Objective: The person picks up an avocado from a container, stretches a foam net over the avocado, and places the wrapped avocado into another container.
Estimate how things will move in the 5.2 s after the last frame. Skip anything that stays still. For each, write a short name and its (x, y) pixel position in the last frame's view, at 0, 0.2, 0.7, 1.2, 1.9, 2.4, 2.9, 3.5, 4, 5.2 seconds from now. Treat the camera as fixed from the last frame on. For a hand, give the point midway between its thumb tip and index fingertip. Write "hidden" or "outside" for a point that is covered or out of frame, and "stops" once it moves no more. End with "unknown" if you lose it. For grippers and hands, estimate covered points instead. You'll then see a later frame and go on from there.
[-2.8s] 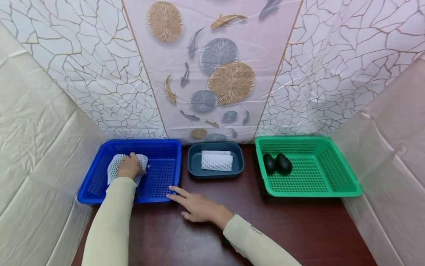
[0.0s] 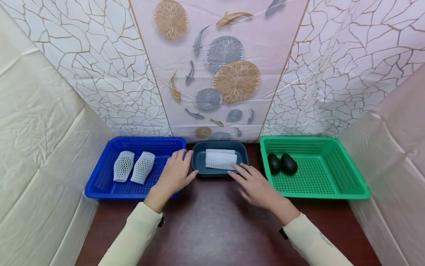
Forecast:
dark green avocado: (288, 164) (288, 164) (288, 164) (288, 164) (288, 164) (288, 164) (288, 164) (287, 163) (287, 162) (288, 155)
left hand: (199, 160) (206, 164) (216, 172) stops
right hand: (237, 180) (246, 177) (263, 169) (277, 162) (289, 155) (293, 151) (292, 154) (291, 158) (291, 157) (288, 151)

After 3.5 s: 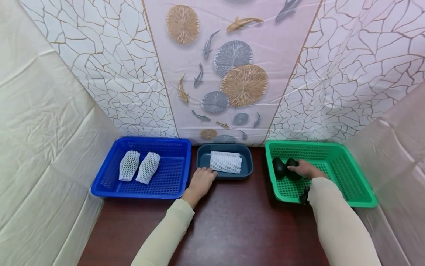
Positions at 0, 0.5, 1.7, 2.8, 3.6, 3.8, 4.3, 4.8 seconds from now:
dark green avocado: (293, 168) (293, 166) (294, 159) (263, 173) (244, 193) (241, 198) stops
right hand: (296, 164) (296, 163) (293, 156) (263, 169) (245, 191) (244, 194) stops

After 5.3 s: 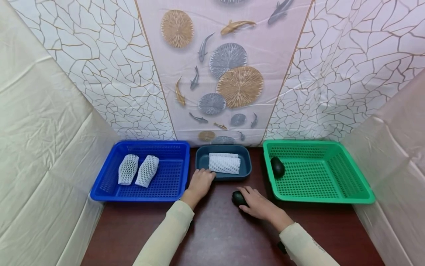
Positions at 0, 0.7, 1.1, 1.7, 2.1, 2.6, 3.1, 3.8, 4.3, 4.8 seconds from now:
white foam net sleeve: (224, 165) (224, 165) (224, 165) (228, 165) (228, 165) (228, 165) (228, 163) (231, 170) (232, 173) (233, 176)
left hand: (217, 175) (216, 176) (221, 167) (229, 158) (226, 158) (226, 162) (226, 160) (229, 166) (230, 168) (234, 169)
right hand: (242, 195) (243, 192) (243, 183) (239, 168) (240, 165) (242, 165) (248, 162) (247, 165) (245, 169) (246, 173)

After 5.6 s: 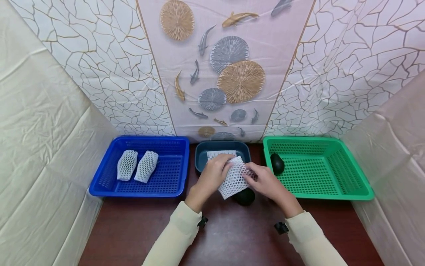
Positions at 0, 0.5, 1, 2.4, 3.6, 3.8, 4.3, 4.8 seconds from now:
white foam net sleeve: (234, 178) (232, 176) (235, 178) (232, 180) (231, 177) (229, 175) (225, 176) (224, 176)
left hand: (237, 159) (232, 156) (240, 164) (234, 168) (238, 178) (234, 176) (230, 175) (228, 176)
right hand: (246, 172) (247, 180) (247, 175) (247, 179) (248, 177) (250, 180) (246, 192) (247, 193)

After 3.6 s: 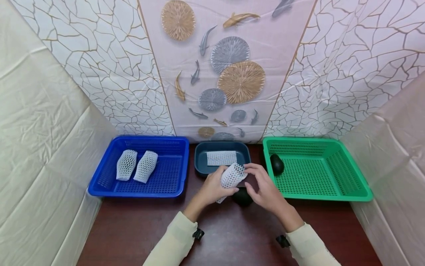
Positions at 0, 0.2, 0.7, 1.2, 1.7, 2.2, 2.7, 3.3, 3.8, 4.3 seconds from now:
dark green avocado: (242, 197) (242, 197) (242, 195) (242, 195) (243, 193) (247, 184) (252, 175) (244, 178) (240, 180) (238, 182)
white foam net sleeve: (231, 177) (229, 176) (225, 176) (224, 177) (223, 177) (222, 176) (222, 177) (225, 179) (228, 180) (229, 183)
left hand: (238, 178) (234, 176) (230, 176) (228, 176) (227, 176) (225, 175) (224, 176) (227, 177) (231, 177) (234, 182)
right hand: (248, 178) (249, 180) (246, 192) (247, 193) (248, 191) (251, 183) (256, 175) (249, 178) (243, 179) (244, 181)

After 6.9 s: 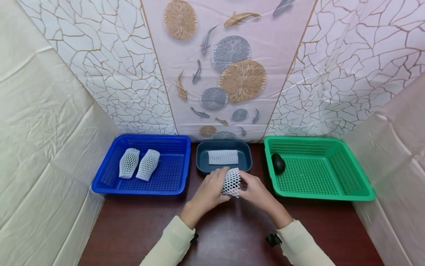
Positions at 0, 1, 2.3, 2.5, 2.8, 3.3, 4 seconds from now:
dark green avocado: (228, 183) (193, 156) (169, 153) (170, 155) (170, 157) (164, 157) (165, 159)
white foam net sleeve: (230, 183) (196, 155) (171, 152) (172, 154) (172, 155) (165, 156) (166, 157)
left hand: (235, 180) (201, 155) (175, 150) (176, 153) (175, 155) (166, 154) (168, 156)
right hand: (237, 180) (219, 179) (185, 194) stops

